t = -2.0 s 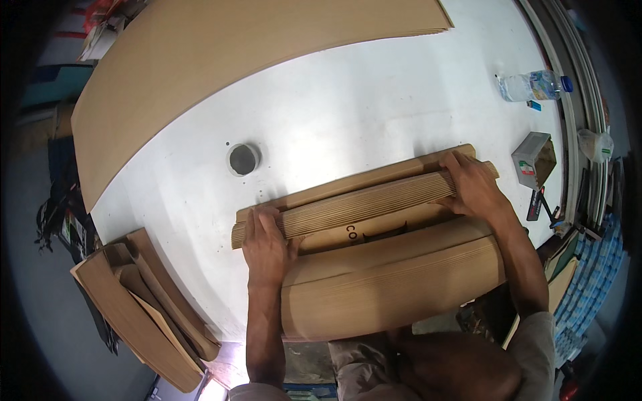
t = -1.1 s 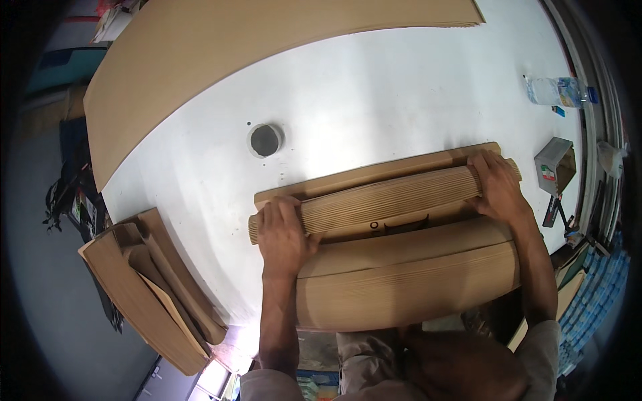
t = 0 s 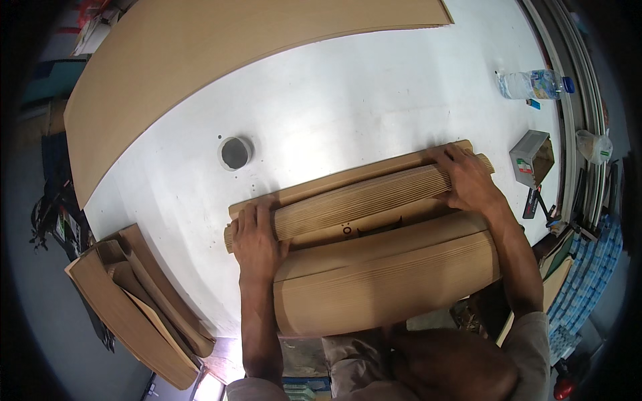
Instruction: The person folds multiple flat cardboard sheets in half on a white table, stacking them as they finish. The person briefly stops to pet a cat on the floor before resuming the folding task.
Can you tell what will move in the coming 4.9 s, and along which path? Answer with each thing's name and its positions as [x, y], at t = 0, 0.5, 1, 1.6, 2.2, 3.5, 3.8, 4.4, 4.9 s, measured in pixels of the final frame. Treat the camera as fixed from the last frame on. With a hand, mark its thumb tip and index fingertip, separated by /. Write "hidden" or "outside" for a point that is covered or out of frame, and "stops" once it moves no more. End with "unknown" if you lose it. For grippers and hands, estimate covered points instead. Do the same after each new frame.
right hand: [443, 196]/[436, 157] [443, 198]/[436, 155] [442, 196]/[434, 157] [438, 199]/[437, 155] [440, 163]/[445, 162] [429, 171]/[441, 171] [429, 169]/[438, 167] [428, 167]/[435, 161] [428, 169]/[433, 158]

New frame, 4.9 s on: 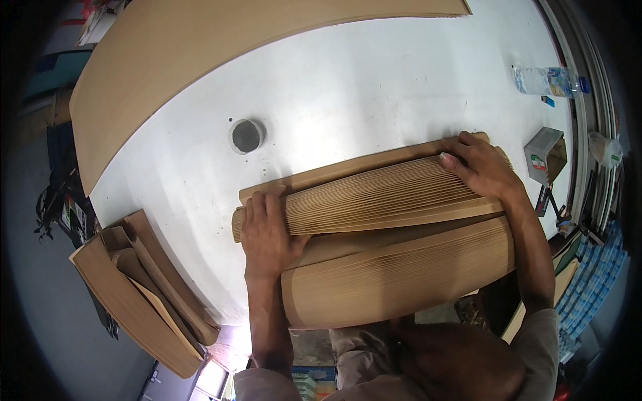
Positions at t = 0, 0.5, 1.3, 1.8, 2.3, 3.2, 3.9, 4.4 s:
left hand: [306, 228]/[284, 197] [309, 227]/[284, 196] [308, 228]/[285, 200] [307, 231]/[290, 197] [301, 235]/[287, 206] [305, 235]/[287, 200] [303, 232]/[288, 207] [302, 239]/[286, 212]
right hand: [444, 160]/[449, 149] [444, 160]/[450, 148] [441, 165]/[449, 145] [444, 168]/[450, 150] [446, 174]/[454, 155] [444, 170]/[456, 156] [446, 175]/[456, 157] [455, 145]/[455, 145]

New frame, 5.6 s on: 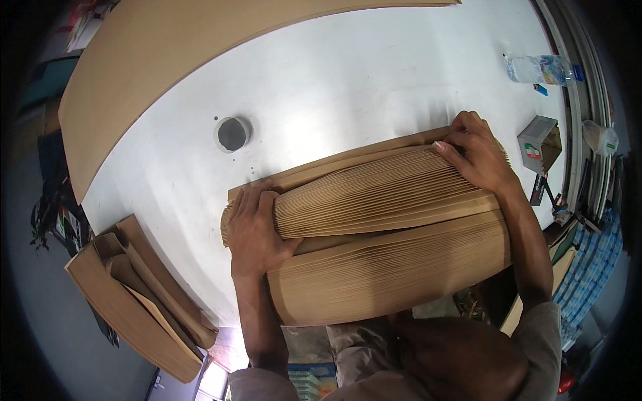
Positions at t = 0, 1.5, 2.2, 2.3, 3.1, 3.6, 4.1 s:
right hand: [436, 146]/[445, 133] [440, 153]/[445, 138] [440, 154]/[447, 140] [440, 153]/[447, 138] [434, 151]/[444, 137] [438, 159]/[455, 149] [433, 156]/[448, 133]

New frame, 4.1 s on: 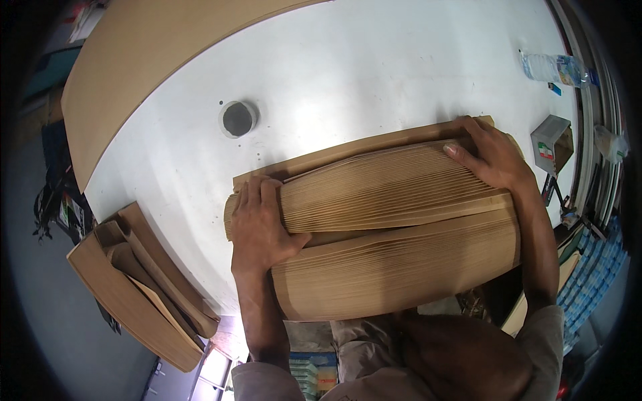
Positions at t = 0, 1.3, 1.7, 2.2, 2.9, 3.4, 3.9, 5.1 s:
stack of brown printed cardboard sheets: [379, 219] [376, 222] [380, 224] [388, 217] [388, 219] [393, 217] [391, 212] [404, 218]
left hand: [299, 229]/[278, 187] [299, 230]/[278, 183] [303, 230]/[277, 184] [310, 215]/[282, 168] [339, 189]/[319, 168] [338, 191]/[317, 167] [336, 191]/[319, 165] [331, 199]/[316, 167]
right hand: [447, 149]/[461, 126] [454, 155]/[463, 135] [449, 151]/[466, 139] [442, 124]/[451, 113] [443, 203]/[456, 184] [443, 185]/[454, 181] [441, 168]/[459, 166] [446, 221]/[473, 192]

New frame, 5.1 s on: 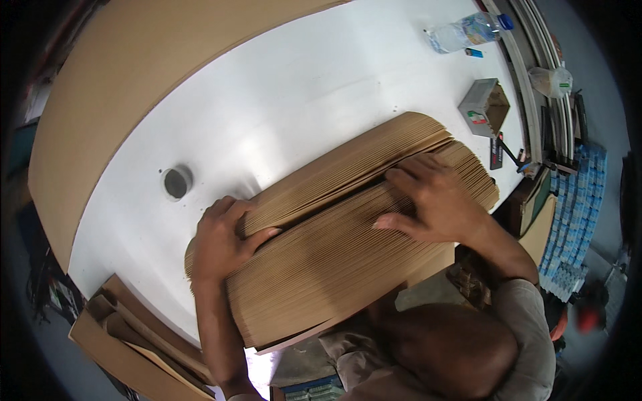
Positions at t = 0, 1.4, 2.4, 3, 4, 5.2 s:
stack of brown printed cardboard sheets: [339, 233] [319, 231] [335, 223] [312, 247] [334, 245] [326, 260]
left hand: [273, 233]/[251, 209] [305, 308]/[271, 257] [309, 301]/[258, 253] [308, 271]/[264, 238] [275, 255]/[264, 259] [295, 314]/[274, 315]
right hand: [377, 225]/[401, 188] [380, 176]/[393, 154] [415, 231]/[420, 209] [381, 219]/[380, 215] [364, 209]/[358, 202] [374, 179]/[368, 176]

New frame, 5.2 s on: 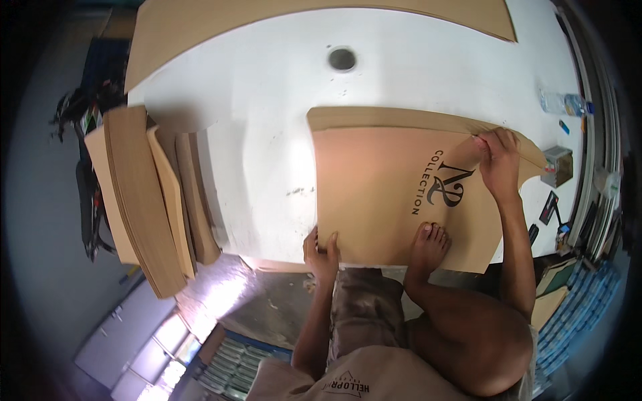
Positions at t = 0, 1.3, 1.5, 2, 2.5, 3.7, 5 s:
stack of brown printed cardboard sheets: [411, 188] [404, 178] [415, 180] [422, 181] [423, 166] stops
left hand: [336, 235]/[316, 226] [353, 259]/[347, 235] [345, 250]/[332, 234] [408, 140]/[386, 115] [400, 140]/[370, 115] [399, 117]/[385, 122] [327, 111]/[328, 105]
right hand: [481, 143]/[480, 137] [476, 129]/[481, 127] [470, 129]/[481, 121] [456, 137]/[474, 125] [449, 131]/[463, 129] [426, 120]/[436, 124] [477, 124]/[484, 124]

